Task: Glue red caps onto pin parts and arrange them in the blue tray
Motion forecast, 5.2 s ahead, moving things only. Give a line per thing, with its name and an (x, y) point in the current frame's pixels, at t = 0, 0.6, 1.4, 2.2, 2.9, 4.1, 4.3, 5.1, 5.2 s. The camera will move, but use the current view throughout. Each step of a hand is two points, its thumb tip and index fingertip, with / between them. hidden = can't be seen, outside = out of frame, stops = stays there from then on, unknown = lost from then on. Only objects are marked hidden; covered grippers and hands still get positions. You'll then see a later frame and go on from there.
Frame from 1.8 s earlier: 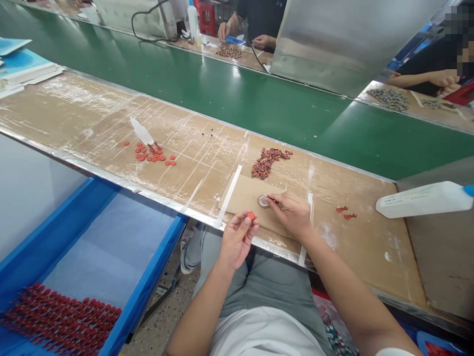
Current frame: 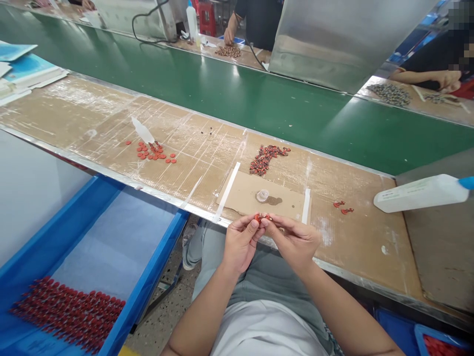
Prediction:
red round cap: (258, 218) (262, 219) (271, 220) (274, 220) (286, 226) (358, 220) (355, 217) (351, 217) (351, 217)
small red pin part: (266, 218) (271, 220) (280, 220) (283, 220) (295, 226) (365, 221) (363, 219) (355, 215) (355, 215)
red round cap: hidden hidden hidden hidden hidden (268, 243) (271, 242) (282, 242) (279, 241)
red round cap: hidden hidden hidden hidden hidden (266, 238) (268, 238) (278, 237) (276, 237)
left hand: (257, 221)/(255, 216) (263, 223)/(258, 218) (273, 227)/(270, 224) (274, 227)/(272, 224) (286, 234)/(285, 229) (267, 221)/(275, 218) (267, 220)/(276, 217) (271, 215)/(291, 215) (270, 216)/(290, 217)
right hand: (265, 225)/(270, 217) (268, 227)/(272, 220) (276, 222)/(281, 219) (278, 222)/(283, 219) (289, 230)/(295, 225) (362, 221)/(372, 218) (357, 219)/(366, 215) (287, 253)/(285, 242) (285, 250)/(282, 242)

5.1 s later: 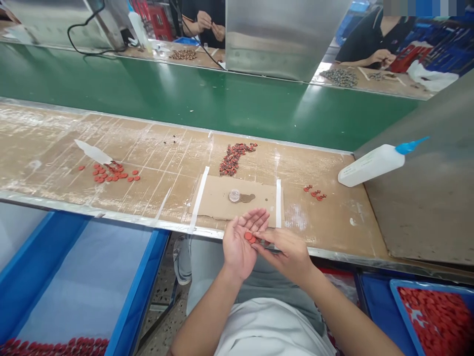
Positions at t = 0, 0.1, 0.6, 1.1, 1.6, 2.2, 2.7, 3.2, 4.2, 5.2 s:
red round cap: (252, 239) (250, 238) (257, 232) (252, 233) (199, 207) (141, 174) stops
red round cap: (247, 235) (246, 235) (224, 240) (201, 244) (179, 249) hidden hidden (212, 233) (201, 221) (205, 222)
left hand: (238, 215)/(257, 211) (238, 216)/(256, 212) (249, 228)/(256, 223) (246, 233)/(252, 226) (176, 243)/(184, 223) (139, 270)/(140, 258) (146, 242)/(151, 231) (205, 238)/(207, 223) (197, 225)/(197, 217) (203, 225)/(202, 218)
right hand: (259, 248)/(254, 239) (258, 246)/(253, 239) (260, 237)/(265, 226) (255, 235)/(260, 223) (195, 211)/(203, 207) (143, 174)/(143, 174) (148, 245)/(153, 235) (212, 236)/(222, 223) (228, 172)/(235, 172) (251, 170)/(249, 165)

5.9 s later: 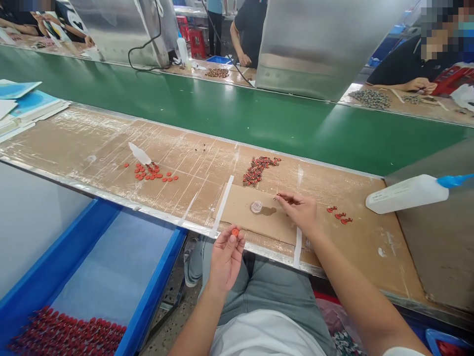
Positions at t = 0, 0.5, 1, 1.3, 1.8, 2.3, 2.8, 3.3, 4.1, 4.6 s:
red round cap: (235, 232) (233, 234) (231, 234) (231, 233) (235, 227) (255, 235) (258, 243) (259, 241) (258, 242) (261, 245)
small red pin part: (282, 197) (260, 204) (258, 205) (258, 206) (270, 199) (283, 217) (282, 231) (272, 240) (268, 241) (271, 244)
left hand: (234, 235)/(233, 228) (231, 237)/(231, 229) (230, 237)/(230, 230) (230, 236)/(230, 229) (234, 231)/(232, 225) (254, 240)/(251, 228) (257, 249)/(254, 235) (258, 247)/(255, 235) (259, 249)/(254, 237) (263, 254)/(257, 242)
right hand: (277, 199)/(277, 196) (261, 207)/(258, 202) (259, 209)/(256, 205) (258, 208)/(255, 206) (271, 200)/(272, 196) (284, 218)/(281, 217) (284, 235)/(281, 228) (269, 247)/(277, 238) (264, 250)/(272, 242) (266, 248)/(274, 243)

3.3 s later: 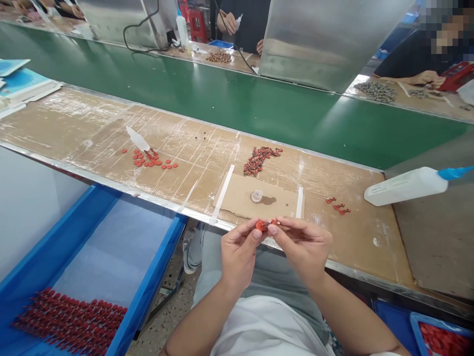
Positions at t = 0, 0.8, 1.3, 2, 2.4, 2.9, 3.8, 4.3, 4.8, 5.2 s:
red round cap: (260, 225) (260, 227) (261, 229) (263, 233) (265, 235) (267, 232) (272, 240) (271, 238) (268, 237) (266, 233)
small red pin part: (273, 223) (269, 225) (272, 228) (277, 231) (279, 235) (282, 232) (290, 238) (290, 234) (285, 233) (284, 231)
left hand: (258, 230)/(257, 219) (260, 232)/(255, 222) (263, 238)/(258, 225) (268, 240)/(261, 236) (268, 242)/(266, 241) (271, 241)/(270, 236) (274, 244)/(280, 241) (273, 243)/(278, 239) (271, 241)/(277, 240) (271, 240)/(274, 235)
right hand: (270, 230)/(278, 222) (265, 234)/(273, 225) (267, 232)/(275, 227) (271, 236)/(281, 233) (271, 236)/(286, 239) (276, 235)/(288, 234) (278, 236)/(290, 230) (281, 236)/(290, 231) (276, 236)/(283, 225) (279, 237)/(285, 227)

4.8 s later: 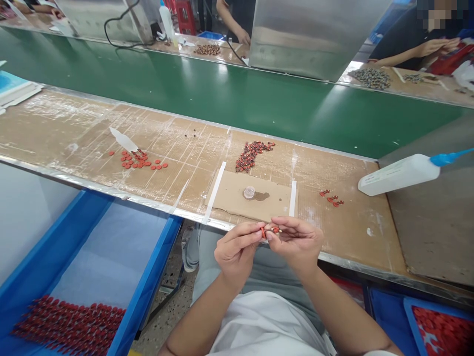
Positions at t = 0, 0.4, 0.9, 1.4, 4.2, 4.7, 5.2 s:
red round cap: (263, 232) (261, 229) (263, 230) (264, 229) (326, 206) stops
small red pin part: (274, 229) (272, 227) (275, 230) (279, 230) (331, 204) stops
white glue bottle with blue nozzle: (399, 174) (399, 174) (399, 174) (399, 174) (399, 174) (405, 172) (409, 170)
right hand: (265, 233)/(272, 222) (267, 233)/(274, 224) (271, 234)/(277, 229) (276, 235)/(281, 228) (413, 326)/(420, 316) (377, 174)/(418, 177) (386, 171)/(404, 172)

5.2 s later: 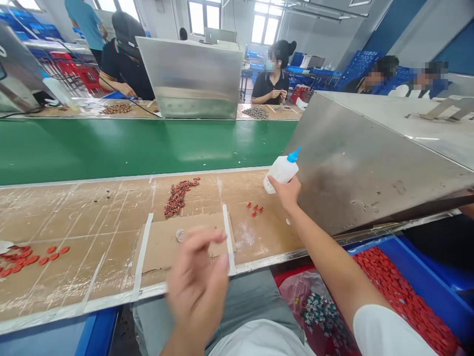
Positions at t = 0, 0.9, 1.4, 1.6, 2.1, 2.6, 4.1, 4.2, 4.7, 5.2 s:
white glue bottle with blue nozzle: (281, 172) (244, 205) (234, 217) (226, 217) (218, 217) (225, 216) (221, 215) (221, 215) (222, 215) (260, 201)
right hand: (269, 178)/(281, 174) (272, 237)/(244, 244) (242, 223)/(226, 214) (240, 216)/(228, 208) (225, 215)/(222, 209) (225, 216)/(226, 208) (215, 216)/(222, 209) (215, 216)/(222, 209) (216, 216)/(223, 209) (263, 200)/(248, 199)

